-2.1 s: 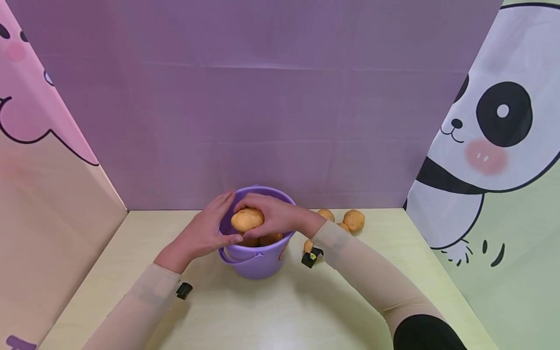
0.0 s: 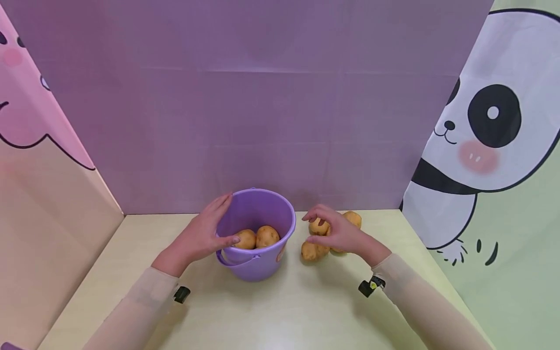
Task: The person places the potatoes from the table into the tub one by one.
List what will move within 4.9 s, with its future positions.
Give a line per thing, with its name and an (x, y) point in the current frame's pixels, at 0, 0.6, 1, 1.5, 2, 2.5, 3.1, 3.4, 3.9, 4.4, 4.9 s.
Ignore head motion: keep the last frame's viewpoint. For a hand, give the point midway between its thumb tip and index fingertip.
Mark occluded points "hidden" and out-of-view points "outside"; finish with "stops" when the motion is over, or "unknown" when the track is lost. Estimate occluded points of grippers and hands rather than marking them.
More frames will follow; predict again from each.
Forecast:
plump yellow potato: (315, 250) (315, 250) (315, 250) (315, 250) (313, 249) (311, 252) (310, 251) (312, 248) (316, 238) (317, 230) (320, 224)
right hand: (296, 229) (298, 244) (298, 246) (298, 250) (296, 252) (294, 254) (293, 253) (294, 249) (296, 240) (297, 232) (299, 225)

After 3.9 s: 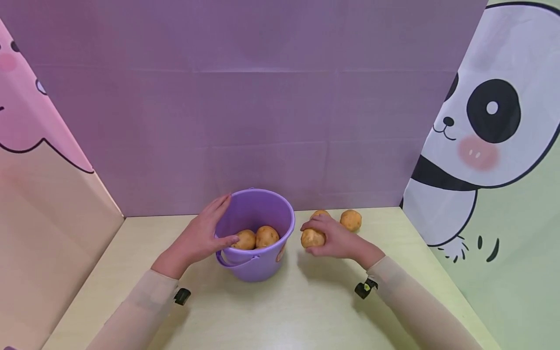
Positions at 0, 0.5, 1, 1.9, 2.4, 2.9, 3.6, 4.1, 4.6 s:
plump yellow potato: (313, 238) (315, 231) (317, 224) (307, 214) (295, 209) (280, 209) (271, 212) (266, 217) (264, 221)
right hand: (296, 240) (297, 232) (299, 225) (289, 215) (276, 211) (262, 212) (254, 215) (251, 219) (249, 224)

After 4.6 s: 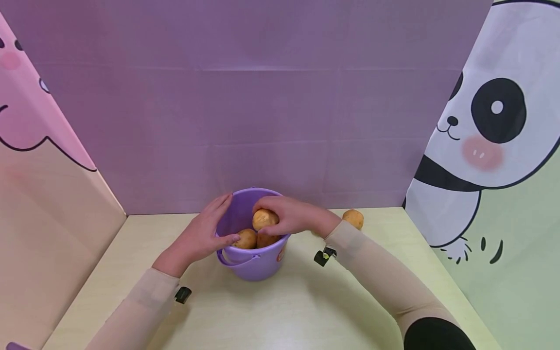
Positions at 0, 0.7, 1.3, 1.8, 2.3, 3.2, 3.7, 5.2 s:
plump yellow potato: (265, 221) (266, 230) stops
right hand: (250, 223) (252, 228) (253, 223) (273, 212) (302, 214) (321, 222) (324, 224) (320, 236)

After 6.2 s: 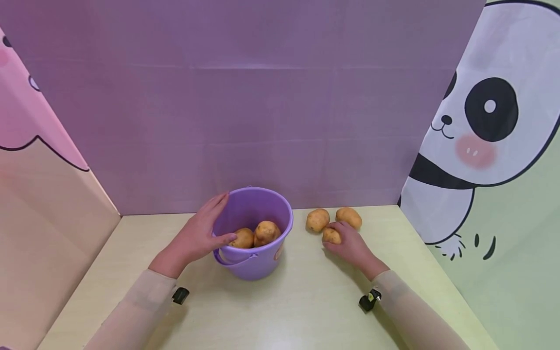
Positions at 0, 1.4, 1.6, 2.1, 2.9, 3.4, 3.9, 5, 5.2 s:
oblong yellow potato: (333, 235) (327, 215) (326, 211) (321, 205) (304, 195) (288, 190) (276, 190) (250, 195) (248, 197)
right hand: (316, 234) (310, 214) (308, 211) (302, 204) (285, 194) (270, 191) (259, 191) (235, 197) (233, 199)

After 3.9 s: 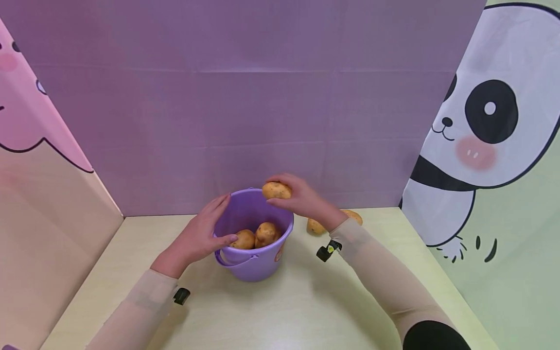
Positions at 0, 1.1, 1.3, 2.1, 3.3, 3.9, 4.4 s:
oblong yellow potato: (277, 192) (251, 197) (249, 198) (246, 202) (251, 223) stops
right hand: (260, 192) (236, 199) (235, 200) (233, 204) (256, 195) (298, 199) (318, 205)

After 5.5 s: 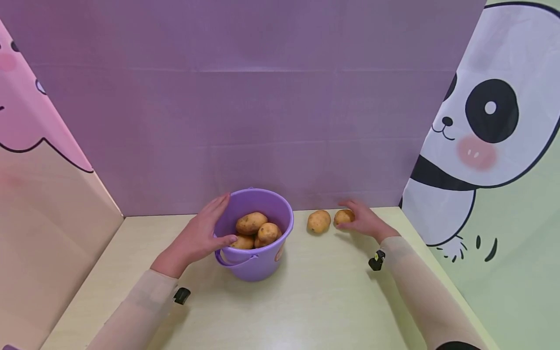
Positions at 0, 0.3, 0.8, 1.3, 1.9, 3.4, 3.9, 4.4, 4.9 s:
golden yellow potato: (346, 219) (346, 219) (344, 219) (344, 217) (345, 215) (320, 194) (308, 191) (290, 190) (276, 195)
right hand: (328, 215) (328, 217) (327, 217) (327, 215) (330, 213) (305, 194) (294, 191) (274, 190) (260, 192)

